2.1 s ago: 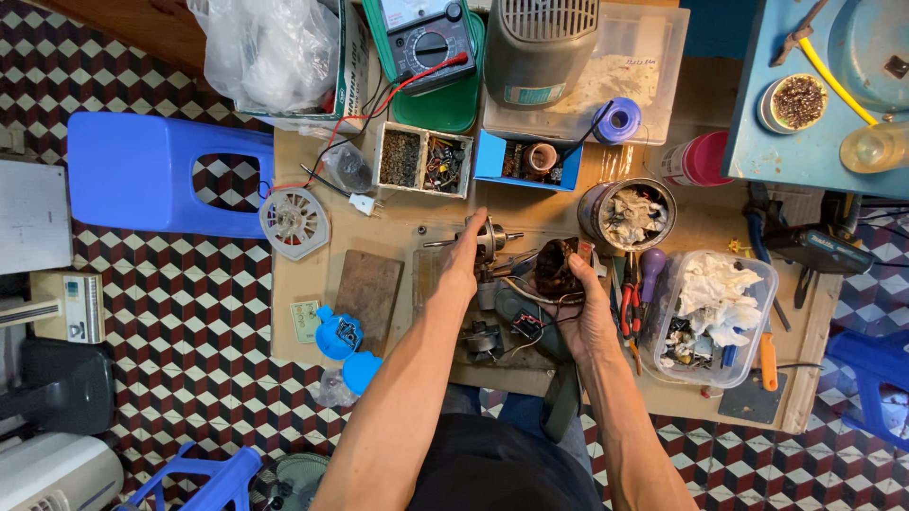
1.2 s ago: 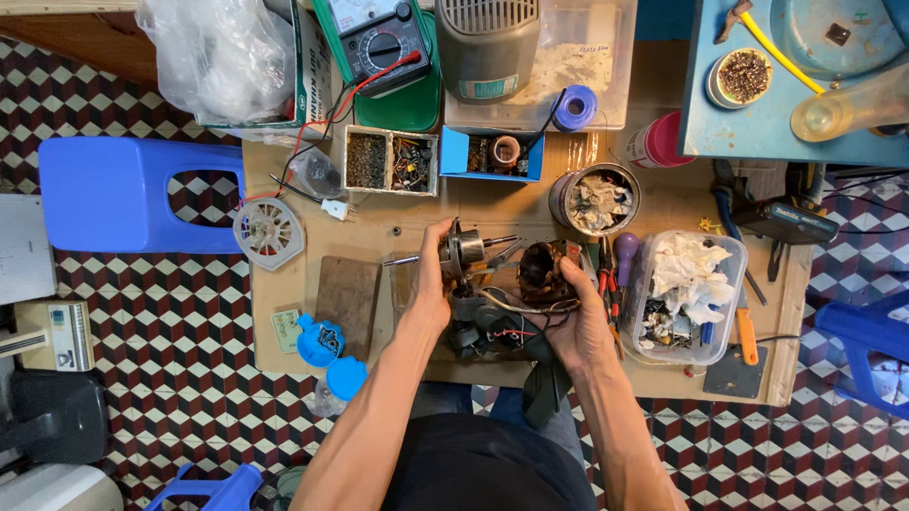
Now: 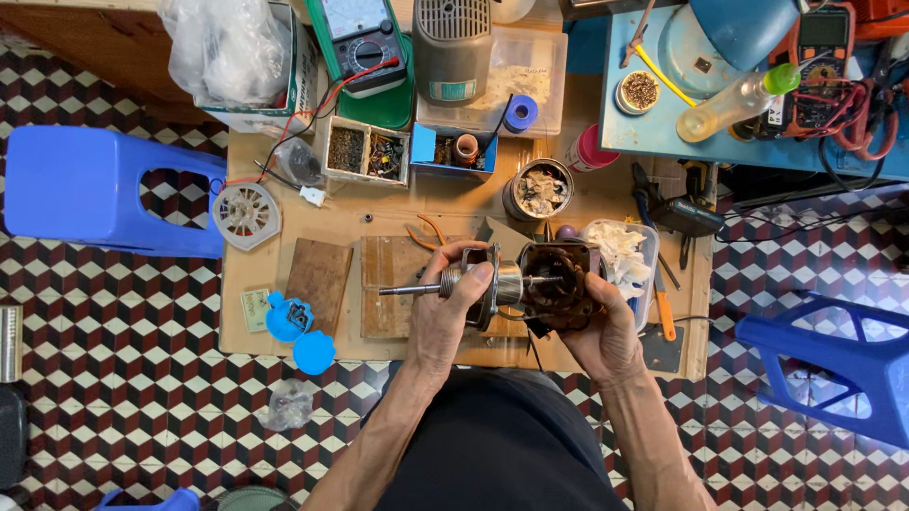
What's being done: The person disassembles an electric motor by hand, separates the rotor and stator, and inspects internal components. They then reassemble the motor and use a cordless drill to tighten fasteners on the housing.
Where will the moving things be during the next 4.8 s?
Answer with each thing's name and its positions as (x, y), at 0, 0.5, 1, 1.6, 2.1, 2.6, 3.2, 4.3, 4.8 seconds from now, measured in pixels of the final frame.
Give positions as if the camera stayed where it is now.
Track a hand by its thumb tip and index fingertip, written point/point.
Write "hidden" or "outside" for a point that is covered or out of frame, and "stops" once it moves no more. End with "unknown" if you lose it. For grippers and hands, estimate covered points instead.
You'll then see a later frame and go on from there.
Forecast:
rotor with steel shaft and end cap: (483, 284) (478, 293) (477, 292) (467, 284) (436, 286) (420, 282) (408, 289) (403, 288) (399, 290)
motor stator with windings and housing: (558, 282) (550, 289) (542, 287) (529, 277) (493, 274) (481, 274) (458, 286) (452, 285) (450, 288)
left hand: (483, 269)/(484, 251) (483, 280)/(480, 256) (483, 281)/(477, 256) (477, 276)/(468, 250) (439, 275)/(443, 252) (425, 266)/(432, 244) (413, 279)/(422, 254) stops
right hand: (591, 280)/(567, 247) (566, 274)/(544, 266) (542, 279)/(538, 278) (529, 263)/(524, 265) (487, 271)/(487, 267) (470, 268)/(473, 260) (461, 287)/(469, 273) (462, 302)/(465, 279) (456, 303)/(458, 283)

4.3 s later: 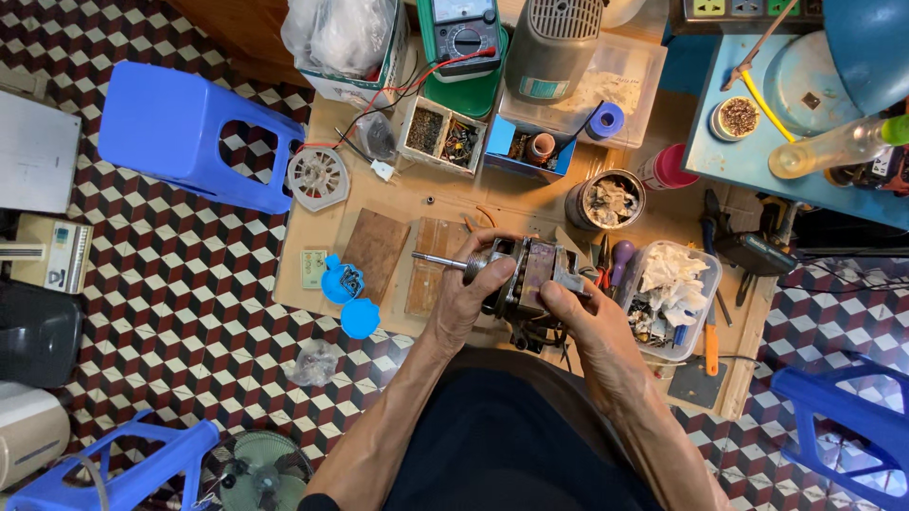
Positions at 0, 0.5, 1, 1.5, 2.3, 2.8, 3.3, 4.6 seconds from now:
rotor with steel shaft and end cap: (494, 273) (491, 273) (480, 278) (481, 271) (505, 261) (504, 268) (508, 268) (448, 292)
motor stator with windings and housing: (538, 278) (538, 281) (528, 286) (528, 283) (546, 287) (550, 291) (546, 293) (460, 316)
left hand: (507, 265)/(513, 241) (508, 267)/(515, 241) (499, 277)/(511, 249) (497, 271)/(511, 245) (528, 265)/(538, 240) (535, 275)/(543, 248) (535, 268)/(538, 232) (484, 367)/(447, 270)
right hand: (553, 295)/(545, 275) (551, 296)/(540, 277) (538, 304)/(533, 286) (537, 298)/(532, 282) (574, 284)/(561, 264) (584, 287)/(560, 275) (563, 293)/(540, 284) (534, 350)/(486, 326)

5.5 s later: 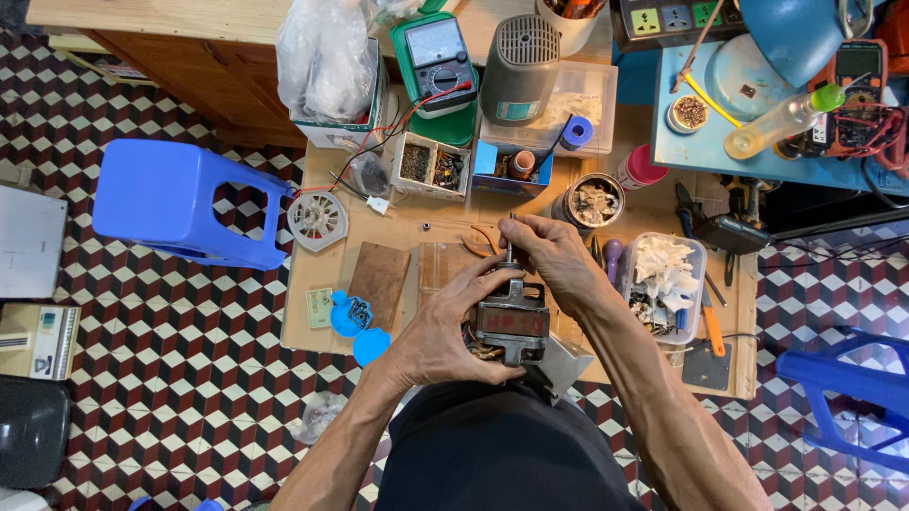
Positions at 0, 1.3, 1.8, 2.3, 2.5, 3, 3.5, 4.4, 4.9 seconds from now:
rotor with steel shaft and end cap: (510, 291) (541, 262) (530, 223) (477, 220) (467, 225) (464, 263) (460, 260) (493, 263) (527, 278)
motor stator with windings and housing: (510, 324) (540, 288) (533, 246) (496, 236) (487, 243) (483, 280) (472, 280) (504, 292) (527, 312)
grey fan neck with switch panel: (558, 363) hidden (587, 322) (584, 309) (582, 317) (569, 340) (562, 330) (569, 332) (554, 344)
small round wired oscillation motor: hidden hidden hidden (464, 295) (457, 304) (461, 337) (419, 346) hidden hidden
left hand: (513, 378)/(517, 275) (545, 337)/(547, 238) (556, 289)/(523, 207) (524, 240)/(468, 206) (509, 242)/(461, 221) (494, 271)/(483, 263) (459, 264)/(467, 258) (512, 312)/(498, 247) (540, 341)/(523, 260)
right hand: (507, 223)/(506, 251) (559, 343)/(567, 246) (558, 292)/(550, 209) (522, 319)/(521, 285) (490, 329)/(500, 290) (495, 345)/(489, 326) (435, 386)/(448, 350) (509, 380)/(511, 339) (548, 340)/(534, 282)

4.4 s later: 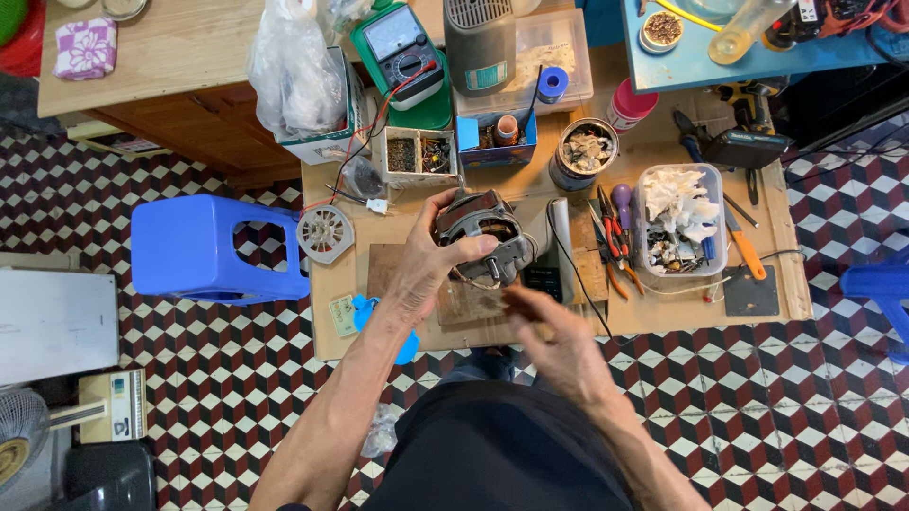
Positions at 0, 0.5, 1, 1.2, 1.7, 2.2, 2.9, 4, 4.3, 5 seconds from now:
rotor with steel shaft and end cap: (462, 206) (492, 208) (556, 239) (530, 231) (479, 242) (468, 254) (458, 263) (424, 237) (420, 243) (422, 232)
motor stator with windings and housing: (480, 233) (501, 243) (561, 283) (549, 265) (508, 243) (493, 256) (478, 264) (440, 241) (436, 246) (439, 232)
grey fan neck with switch panel: (554, 258) (551, 282) (585, 279) (591, 293) (564, 269) (557, 278) (539, 285) (502, 269) (501, 269) (493, 258)
left hand: (486, 246)/(469, 194) (514, 264)/(490, 196) (587, 339)/(541, 222) (599, 307)/(510, 218) (540, 243)/(467, 235) (510, 253)/(458, 245) (484, 264)/(460, 258) (442, 241)/(429, 235) (438, 245)/(426, 240) (444, 222)/(426, 237)
right hand: (512, 326)/(507, 287) (544, 279)/(518, 225) (575, 284)/(509, 230) (589, 287)/(546, 241) (574, 295)/(578, 252) (566, 298)/(572, 266) (559, 296)/(560, 276) (513, 288)/(520, 264) (498, 265)/(502, 247) (486, 207)/(487, 205)

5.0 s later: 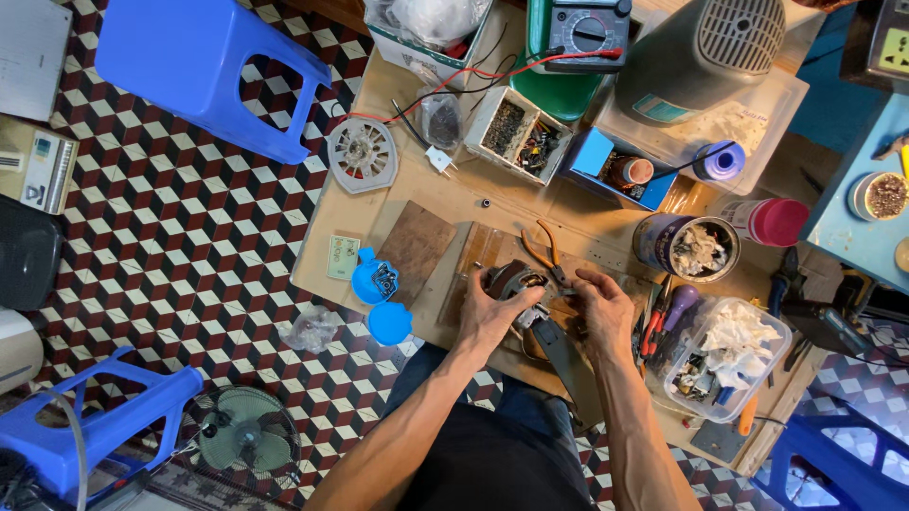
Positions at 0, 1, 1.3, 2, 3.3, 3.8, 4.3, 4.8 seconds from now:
rotor with steel shaft and end cap: (497, 275) (472, 288) (446, 285) (460, 281) (537, 290) (527, 289) (522, 293) (522, 301)
motor stator with windings and housing: (517, 288) (492, 294) (466, 291) (481, 288) (556, 308) (545, 312) (538, 320) (537, 325)
grey fan neck with switch panel: (564, 362) hidden hidden (445, 355) (743, 410) (722, 431) (657, 476) (670, 489)
left hand: (536, 295)/(493, 271) (508, 299)/(460, 279) (492, 292)/(437, 272) (495, 299)/(456, 274) (560, 308)/(532, 281) (551, 312)/(515, 278) (542, 320)/(510, 286) (540, 325)/(508, 288)
right hand: (579, 283)/(578, 273) (352, 294)/(344, 294) (350, 288)/(334, 275) (317, 294)/(313, 286) (598, 315)/(593, 308) (587, 307)/(588, 303) (571, 324)/(575, 318) (575, 327)/(578, 319)

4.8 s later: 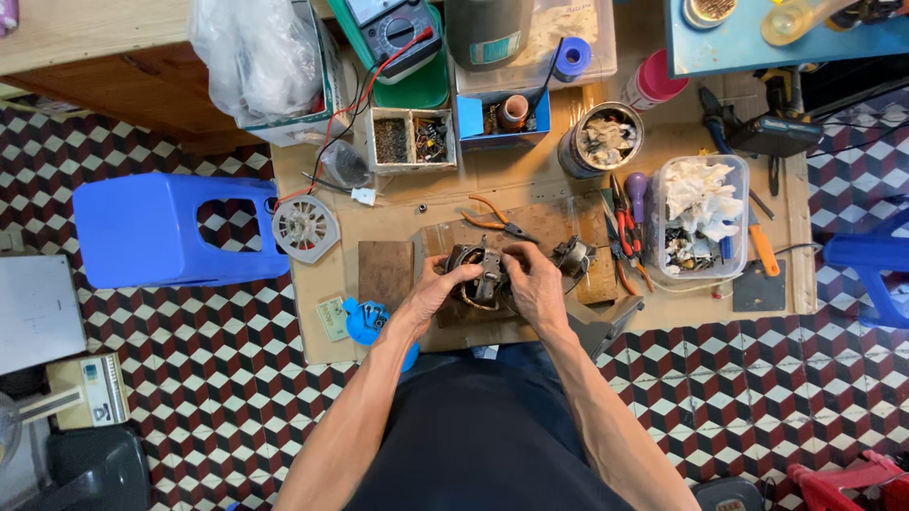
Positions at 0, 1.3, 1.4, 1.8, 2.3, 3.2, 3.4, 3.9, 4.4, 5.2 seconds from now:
rotor with steel shaft and end cap: (459, 263) (435, 268) (430, 271) (424, 271) (424, 268) (432, 263) (434, 261) stops
motor stator with windings and housing: (480, 274) (458, 274) (452, 275) (441, 271) (442, 269) (454, 271) (451, 271) (458, 273) (464, 272) (456, 270)
grey fan neck with switch panel: (596, 331) (478, 321) (490, 339) (459, 336) (459, 331) (521, 340) stops
left hand: (473, 271)/(450, 260) (458, 275)/(436, 264) (449, 277)/(432, 266) (439, 280)/(418, 268) (439, 278)/(414, 267) (460, 264)/(462, 276) (459, 266)/(461, 280) (460, 270)/(463, 274) stops
right hand: (508, 257)/(510, 250) (496, 311)/(505, 306) (454, 362)/(462, 354) (324, 344)/(328, 335) (317, 340)/(321, 331) (468, 311)/(467, 297) (449, 311)/(448, 301) (460, 335)/(451, 319) (466, 335)/(458, 318) (451, 301)/(449, 288)

